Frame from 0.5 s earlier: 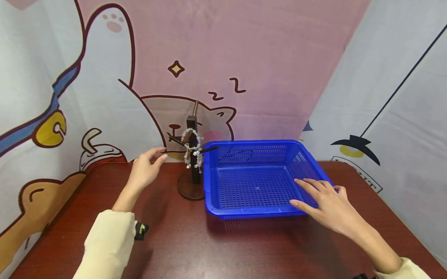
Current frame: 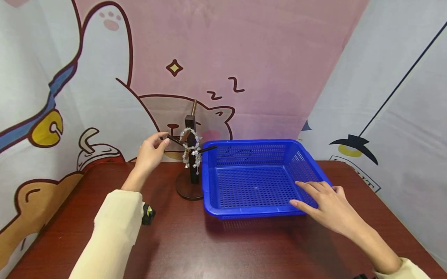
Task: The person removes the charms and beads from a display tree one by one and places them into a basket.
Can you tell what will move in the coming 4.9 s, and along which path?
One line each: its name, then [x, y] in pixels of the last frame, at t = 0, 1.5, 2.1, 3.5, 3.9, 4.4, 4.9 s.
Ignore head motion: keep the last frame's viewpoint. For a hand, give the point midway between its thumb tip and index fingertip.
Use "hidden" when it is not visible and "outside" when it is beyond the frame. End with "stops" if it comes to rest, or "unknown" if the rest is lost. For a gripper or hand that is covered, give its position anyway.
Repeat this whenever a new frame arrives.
right hand: [299, 193] [256, 175] [237, 163] [206, 146] [203, 144] [201, 141] [200, 140]

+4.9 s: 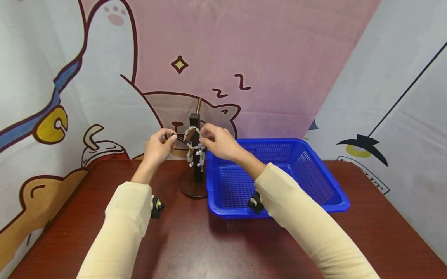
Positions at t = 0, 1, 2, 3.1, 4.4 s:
clear bead bracelet with pink charm: [193, 138] [196, 141] [192, 150] [219, 157] [248, 192]
right hand: [205, 138] [206, 145] [205, 151] [229, 149] [256, 185]

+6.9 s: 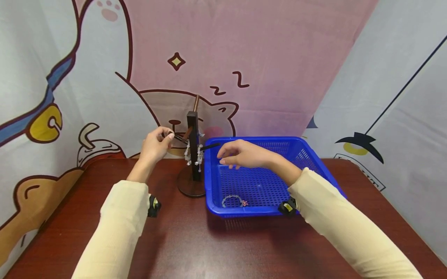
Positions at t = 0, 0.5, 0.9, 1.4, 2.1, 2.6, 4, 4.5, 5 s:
clear bead bracelet with gold bow: [200, 155] [200, 155] [200, 155] [200, 155] [201, 156] [211, 156] [231, 153] [238, 161] [243, 181]
right hand: [224, 162] [215, 159] [209, 159] [202, 160] [204, 158] [215, 151] [235, 147] [243, 157] [248, 177]

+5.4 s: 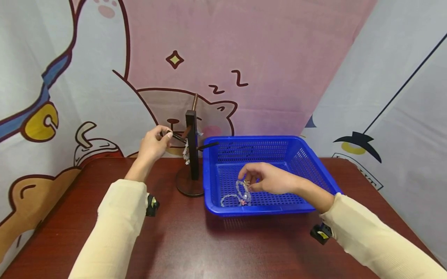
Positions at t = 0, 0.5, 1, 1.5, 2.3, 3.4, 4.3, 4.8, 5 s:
clear bead bracelet with gold bow: [243, 191] [227, 201] stops
right hand: [248, 186] [249, 182] [248, 170] [235, 161] [223, 146] stops

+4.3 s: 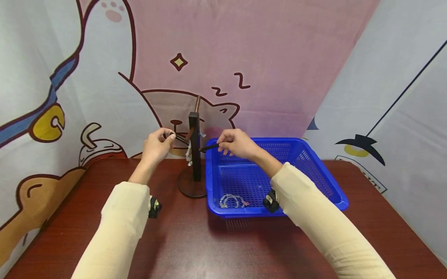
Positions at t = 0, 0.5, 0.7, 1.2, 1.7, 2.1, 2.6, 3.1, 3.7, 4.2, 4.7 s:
left hand: [178, 135] [177, 129] [179, 129] [193, 135] [191, 139] [185, 137] [176, 133] [169, 131] [167, 126] stops
right hand: [224, 146] [224, 146] [224, 146] [224, 146] [224, 147] [223, 150] [218, 156] [209, 166] [200, 171] [196, 173] [203, 169]

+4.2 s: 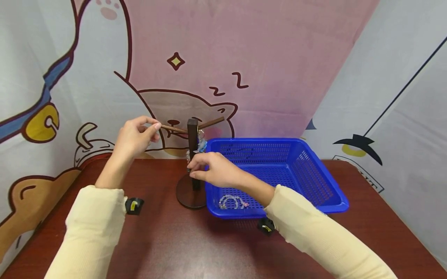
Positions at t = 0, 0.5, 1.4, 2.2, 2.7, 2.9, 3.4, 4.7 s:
pale blue charm keychain: [202, 143] [202, 143] [202, 143] [201, 143] [202, 142] [203, 142] [206, 142] [229, 134]
right hand: [194, 174] [200, 170] [208, 148] [203, 148] [204, 150] [205, 150] [208, 150] [233, 142]

